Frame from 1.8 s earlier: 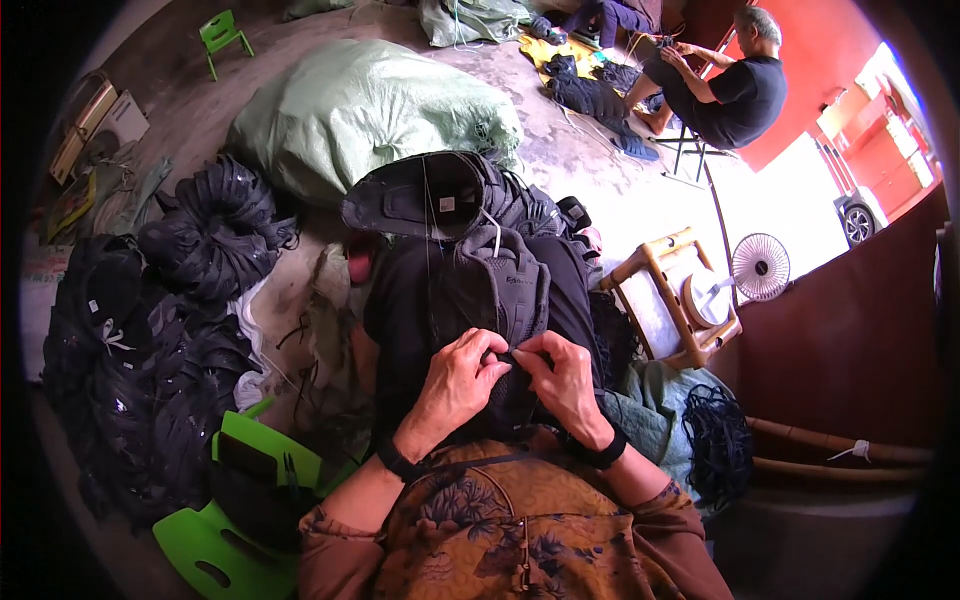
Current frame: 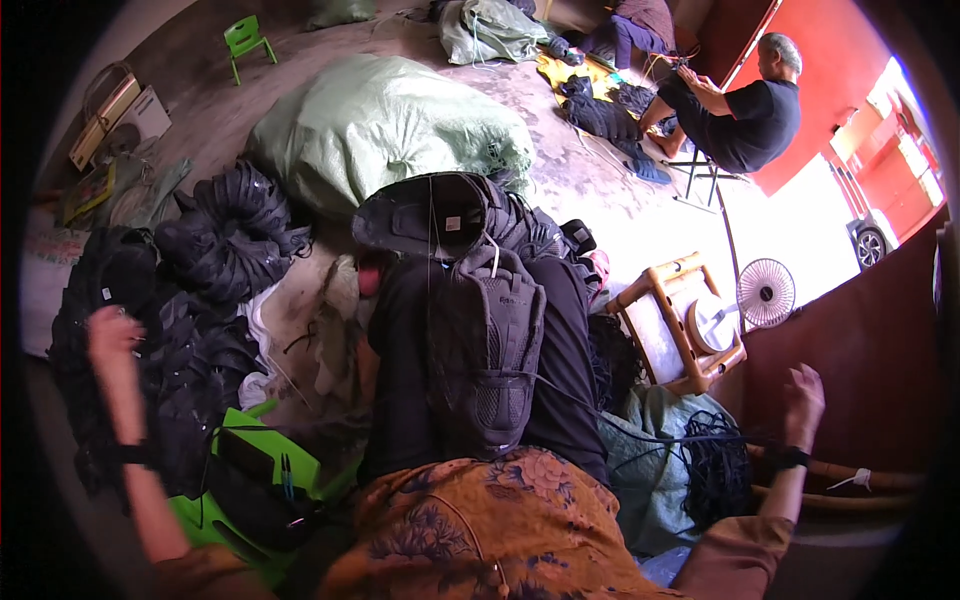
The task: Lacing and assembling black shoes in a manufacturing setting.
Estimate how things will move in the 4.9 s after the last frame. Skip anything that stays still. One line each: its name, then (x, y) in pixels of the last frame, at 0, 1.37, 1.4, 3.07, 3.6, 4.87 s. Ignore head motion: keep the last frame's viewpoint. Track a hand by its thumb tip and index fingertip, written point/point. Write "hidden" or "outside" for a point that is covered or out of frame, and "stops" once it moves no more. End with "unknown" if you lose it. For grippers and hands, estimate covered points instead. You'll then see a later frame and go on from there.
flat black shoelace: (502, 375) (496, 386) (496, 386) (508, 374) (517, 381) (564, 393)
left hand: (101, 347)/(103, 337) (462, 398)/(458, 392) (462, 397)/(458, 391) (465, 391)/(470, 384) (484, 385)/(483, 383) (466, 388)/(465, 386)
right hand: (800, 372)/(799, 362) (534, 386)/(539, 385) (534, 386)/(540, 384) (532, 390)/(533, 371) (529, 397)/(538, 382) (759, 263)/(757, 260)

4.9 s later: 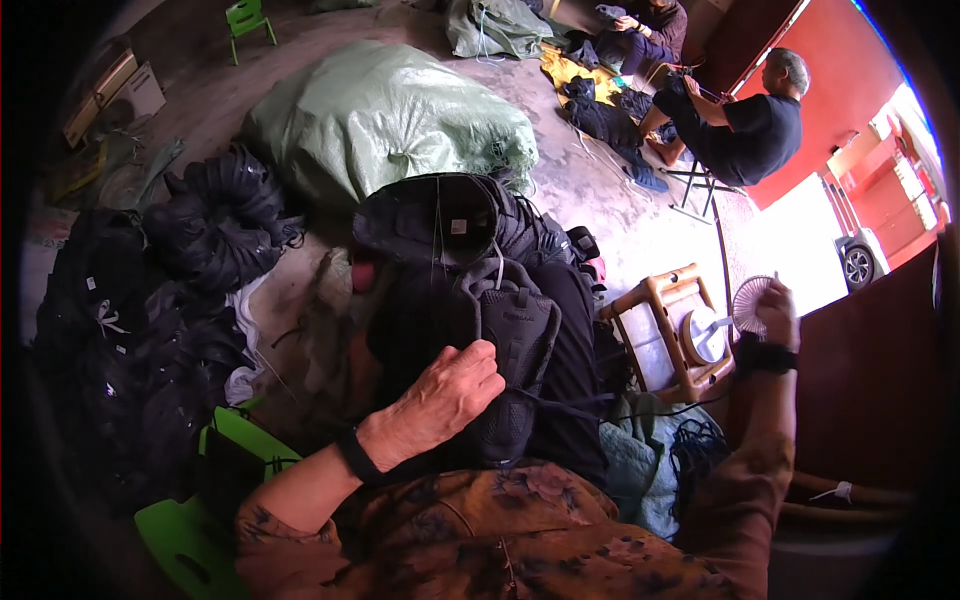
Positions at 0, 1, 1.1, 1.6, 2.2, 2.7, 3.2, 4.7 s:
flat black shoelace: (562, 402) (531, 390) (529, 371) (537, 394) (546, 384) (576, 361) (595, 283) (475, 381)
left hand: (484, 394)/(484, 392) (512, 339)/(504, 342) (504, 344)/(501, 347) (504, 397)/(520, 340) (513, 400)/(523, 388) (524, 405)/(527, 325) (522, 404)/(516, 319) (117, 307)/(123, 302)
right hand: (760, 295)/(759, 292) (580, 362)/(569, 345) (553, 367)/(534, 354) (818, 273)/(807, 265) (580, 362)/(569, 373) (593, 333)/(582, 349) (736, 101)/(715, 92) (574, 370)/(569, 363)

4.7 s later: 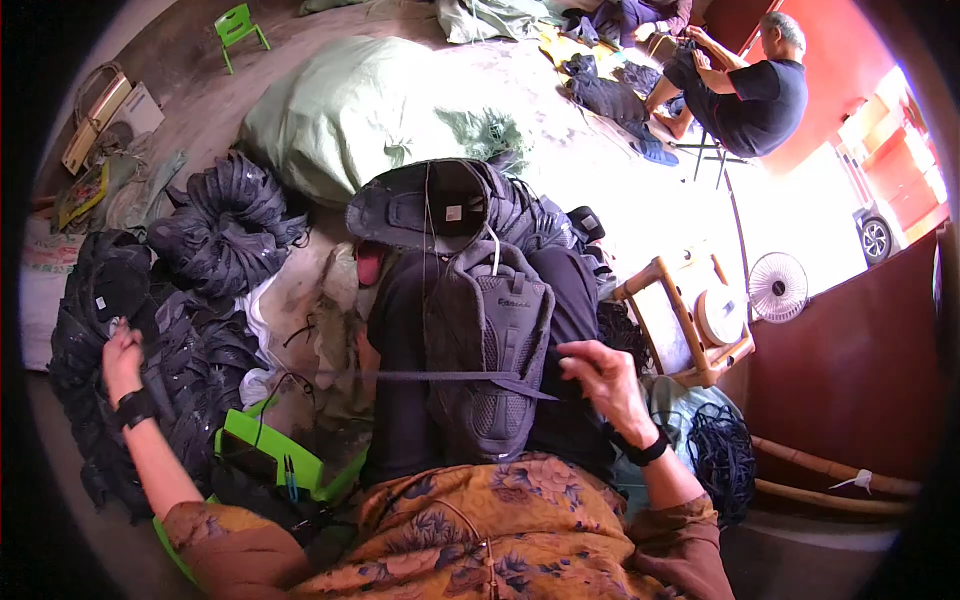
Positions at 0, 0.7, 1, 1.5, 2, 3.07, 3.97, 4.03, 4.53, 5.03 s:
flat black shoelace: (465, 376) (497, 379) (497, 382) (497, 381) (500, 384) (521, 377) (571, 371) (589, 352) (543, 355) (607, 291)
left hand: (102, 346)/(107, 340) (119, 378)/(121, 361) (419, 376)/(421, 346) (448, 367)/(457, 353) (458, 377)/(457, 369) (476, 374)/(481, 365) (510, 388)/(493, 375) (512, 388)/(495, 374) (495, 407)/(503, 363) (499, 415)/(513, 355)
right hand: (568, 355)/(562, 349) (544, 378)/(546, 378) (543, 376)/(554, 372) (534, 374)/(546, 372) unknown

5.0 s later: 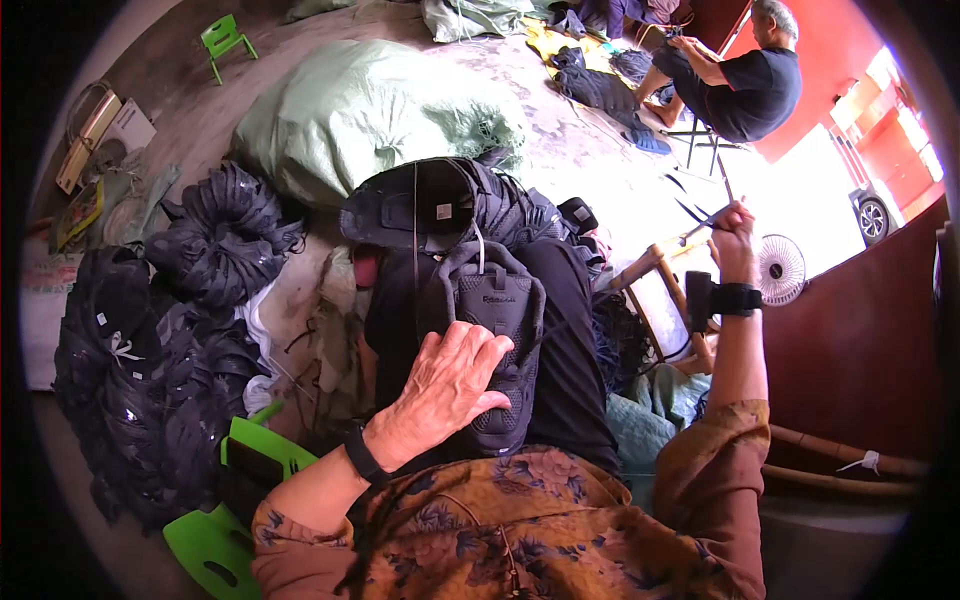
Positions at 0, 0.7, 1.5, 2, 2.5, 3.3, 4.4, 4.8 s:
flat black shoelace: (615, 285) (558, 344) (553, 344) (509, 341) (574, 333) (573, 330) (607, 333) (549, 352)
left hand: (498, 405)/(507, 346) (474, 366)/(466, 363) (493, 379)/(486, 352) (497, 357)/(486, 350) (489, 394)/(489, 369) (467, 364)/(469, 357) (476, 366)/(486, 355) (483, 368)/(478, 360)
right hand: (735, 210)/(731, 220) (629, 304)/(621, 298) (712, 258)/(695, 250) (523, 354)/(505, 348) (710, 274)/(704, 269) (794, 257)/(786, 242) unknown

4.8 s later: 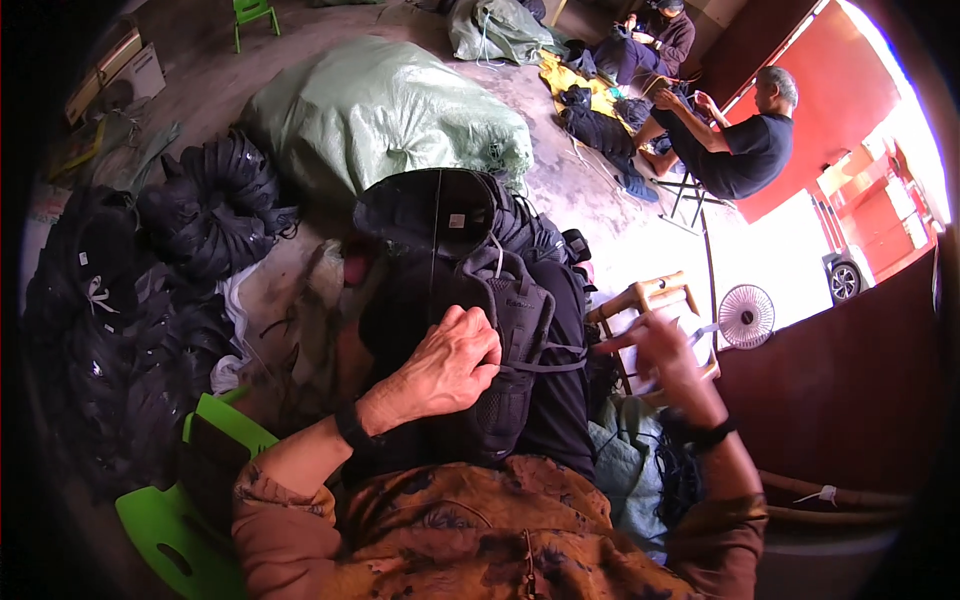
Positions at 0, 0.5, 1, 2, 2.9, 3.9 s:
flat black shoelace: (552, 360) (565, 346) (620, 332) (511, 361) (501, 361) (503, 365)
left hand: (489, 369)/(487, 361) (465, 354)/(477, 341) (531, 321)/(534, 304) (200, 220)/(212, 227) (237, 310)/(241, 298) (464, 351)/(467, 343)
right hand: (640, 325)/(631, 333) (629, 304)/(619, 314) (864, 265)/(848, 260) (754, 351)/(754, 347) (543, 363)/(549, 367) (542, 355)/(544, 363)

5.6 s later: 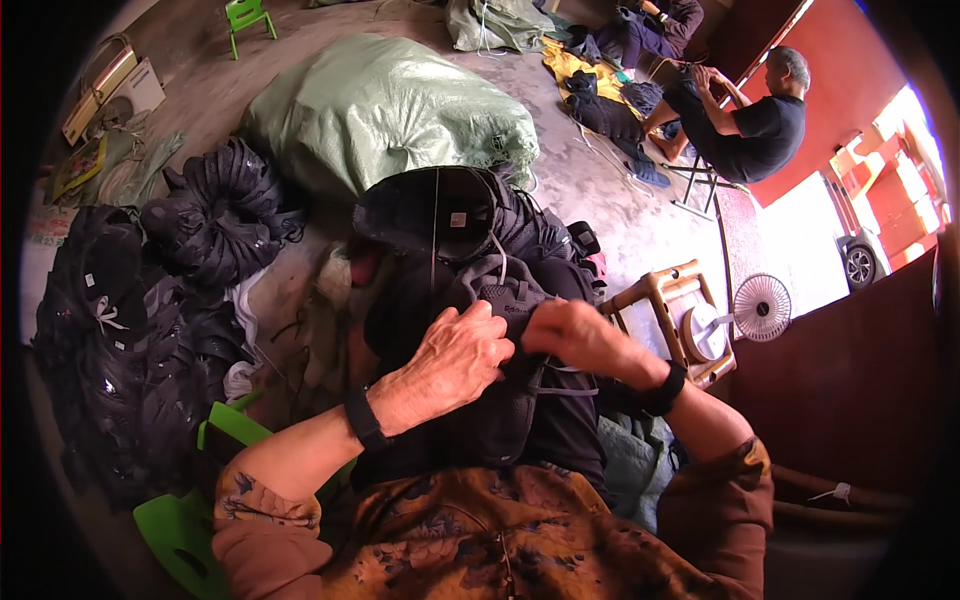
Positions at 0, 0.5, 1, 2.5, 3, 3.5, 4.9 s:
flat black shoelace: (552, 382) (572, 343) (576, 346) (565, 328) (618, 327) (616, 323) (556, 354)
left hand: (494, 376)/(492, 365) (508, 382)/(506, 371) (530, 386)/(523, 370) (507, 342)/(509, 326) (488, 367)/(497, 349) (492, 348)/(504, 334) (499, 377)/(510, 363)
right hand: (543, 339)/(545, 337) (763, 291)/(755, 291) (610, 313)/(600, 323) (721, 255)/(701, 255) unknown

